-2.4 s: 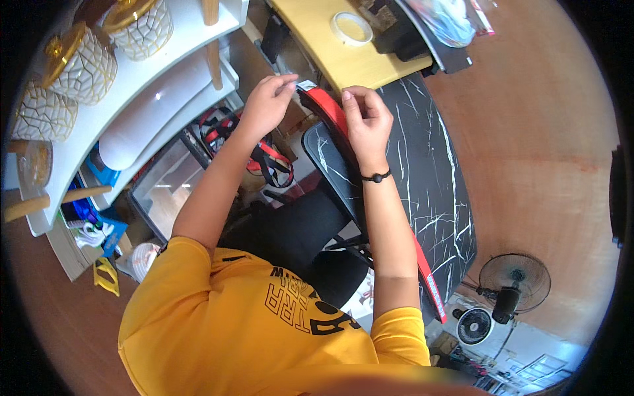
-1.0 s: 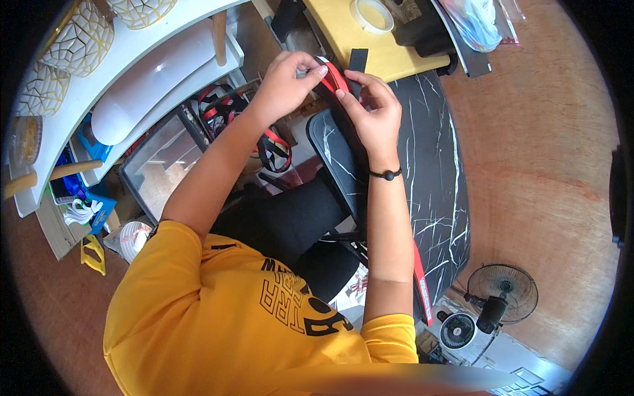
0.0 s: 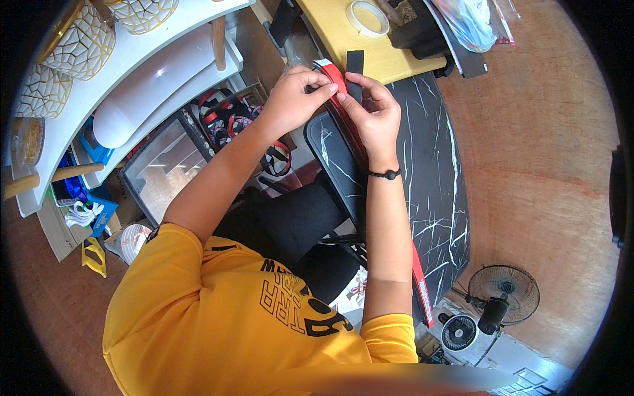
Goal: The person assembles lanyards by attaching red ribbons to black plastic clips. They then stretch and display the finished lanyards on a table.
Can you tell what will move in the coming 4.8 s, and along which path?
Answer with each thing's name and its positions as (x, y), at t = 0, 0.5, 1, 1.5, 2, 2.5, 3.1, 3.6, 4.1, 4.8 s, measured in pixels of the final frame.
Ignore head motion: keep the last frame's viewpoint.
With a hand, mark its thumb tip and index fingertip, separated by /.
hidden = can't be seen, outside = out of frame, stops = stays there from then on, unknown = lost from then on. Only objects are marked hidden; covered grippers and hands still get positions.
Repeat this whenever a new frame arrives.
left hand: (333, 89)/(328, 86) (333, 88)/(329, 85) (334, 89)/(330, 87) (334, 90)/(333, 85) (318, 94)/(330, 75) (315, 78)/(319, 56) (317, 84)/(312, 61) (329, 101)/(319, 98) (331, 92)/(335, 97) (332, 90)/(332, 95)
right hand: (342, 97)/(350, 79) (352, 92)/(352, 76) (348, 92)/(350, 78) (351, 95)/(348, 83) (339, 100)/(346, 86) (347, 95)/(347, 79) (334, 103)/(347, 90) (342, 97)/(352, 86) (345, 99)/(353, 85) (359, 94)/(356, 74)

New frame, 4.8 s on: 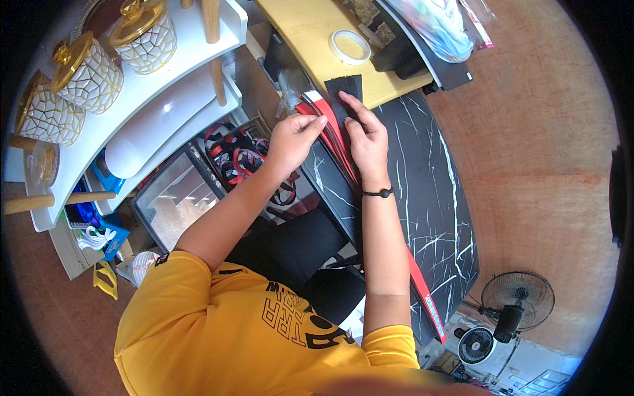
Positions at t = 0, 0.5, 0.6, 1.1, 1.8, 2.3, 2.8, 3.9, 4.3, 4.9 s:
right hand: (346, 121)/(342, 102) (337, 125)/(337, 109) (337, 124)/(337, 108) (343, 121)/(338, 103) (340, 119)/(338, 106) (339, 123)/(337, 108) (337, 125)/(335, 109) (328, 133)/(334, 108) (327, 136)/(335, 108) (340, 126)/(338, 106)

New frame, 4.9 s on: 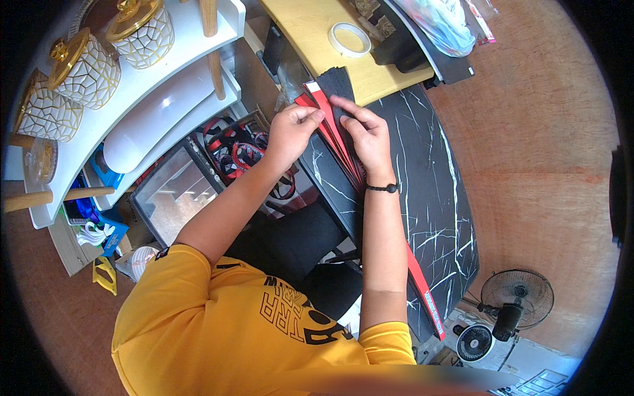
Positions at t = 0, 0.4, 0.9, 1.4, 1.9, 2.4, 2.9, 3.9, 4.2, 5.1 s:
left hand: (321, 113)/(321, 116) (318, 113)/(320, 115) (320, 112)/(321, 115) (318, 112)/(319, 114) (310, 122)/(295, 107) (317, 122)/(294, 104) (324, 123)/(315, 121) (326, 121)/(318, 122) stops
right hand: (339, 119)/(337, 99) (331, 124)/(332, 106) (330, 125)/(331, 108) (335, 124)/(330, 107) (339, 121)/(334, 117) (329, 133)/(338, 120) (332, 126)/(339, 116) (341, 125)/(339, 111) (337, 125)/(337, 113) (336, 124)/(336, 114)

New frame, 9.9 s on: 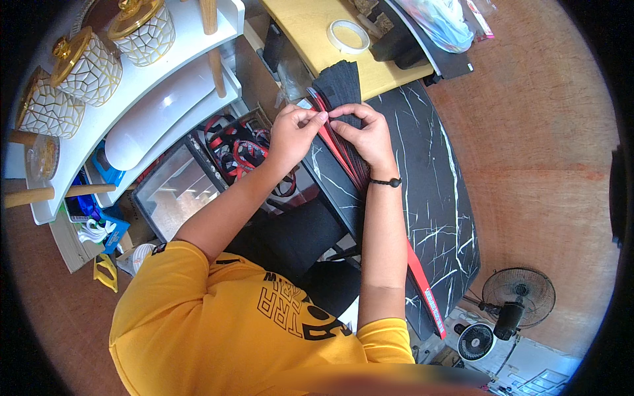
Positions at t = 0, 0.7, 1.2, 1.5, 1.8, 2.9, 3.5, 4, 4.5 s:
left hand: (325, 117)/(318, 119) (325, 120)/(318, 121) (325, 116)/(319, 117) (323, 115)/(318, 118) (325, 117)/(319, 118) (330, 106)/(319, 111) (322, 96)/(317, 86) (327, 89)/(333, 71) (292, 104)/(287, 82)
right hand: (335, 124)/(335, 114) (335, 129)/(336, 117) (331, 126)/(335, 115) (332, 127)/(336, 115) (332, 127)/(336, 115) (320, 134)/(353, 72) (326, 124)/(345, 83) (322, 127)/(341, 87) (331, 125)/(339, 96)

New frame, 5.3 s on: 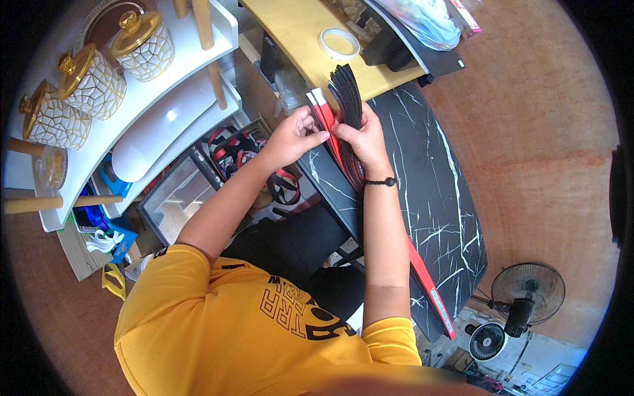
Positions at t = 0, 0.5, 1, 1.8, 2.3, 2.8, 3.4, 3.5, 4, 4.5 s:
left hand: (328, 137)/(329, 109) (302, 128)/(305, 90) (333, 104)/(316, 83) (312, 105)/(284, 87) (310, 127)/(316, 120) (321, 126)/(312, 99) (296, 123)/(308, 100) (299, 121)/(308, 99) (315, 119)/(307, 117) (319, 120)/(312, 124)
right hand: (334, 127)/(335, 104) (333, 129)/(333, 109) (325, 128)/(342, 94) (330, 126)/(342, 84) (332, 124)/(320, 117) (333, 126)/(328, 105) stops

